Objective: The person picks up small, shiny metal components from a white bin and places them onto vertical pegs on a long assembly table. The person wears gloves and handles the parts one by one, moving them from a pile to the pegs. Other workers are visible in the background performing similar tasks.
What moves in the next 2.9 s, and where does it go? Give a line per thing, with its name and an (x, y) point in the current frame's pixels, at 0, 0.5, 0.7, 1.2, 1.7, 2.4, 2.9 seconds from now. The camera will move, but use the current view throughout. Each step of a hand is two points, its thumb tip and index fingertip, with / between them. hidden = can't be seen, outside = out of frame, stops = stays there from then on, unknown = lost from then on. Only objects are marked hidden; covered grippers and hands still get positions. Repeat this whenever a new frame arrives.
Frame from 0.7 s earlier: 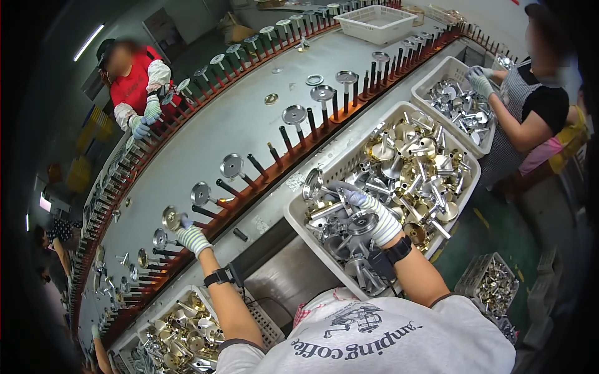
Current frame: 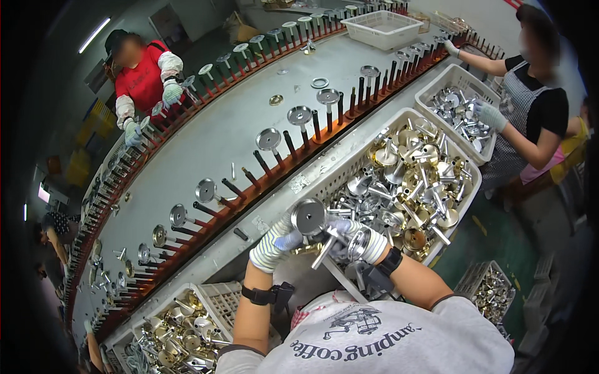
silver metal disc with stem: (309, 217) (209, 190) (199, 196) (152, 249) stops
silver metal disc with stem: (358, 243) (359, 229) (358, 229) (345, 243) (338, 238) (336, 221) (285, 148)
silver metal disc with stem: hidden hidden hidden (327, 223) (249, 138) (235, 163) (235, 163)
gold metal disc with stem: (305, 248) (298, 301) stops
left hand: (304, 232)/(313, 211) (232, 192)/(229, 185) (206, 197)/(201, 195) (315, 231)/(308, 214) (266, 144)/(260, 142) (336, 233)/(325, 203) (303, 153)/(296, 143)
right hand: (331, 227)/(312, 220) (335, 216)/(320, 205) (336, 210)/(319, 204) (332, 207)/(321, 201) (341, 201)/(329, 195) (328, 219)/(322, 204) (380, 234)/(368, 216)

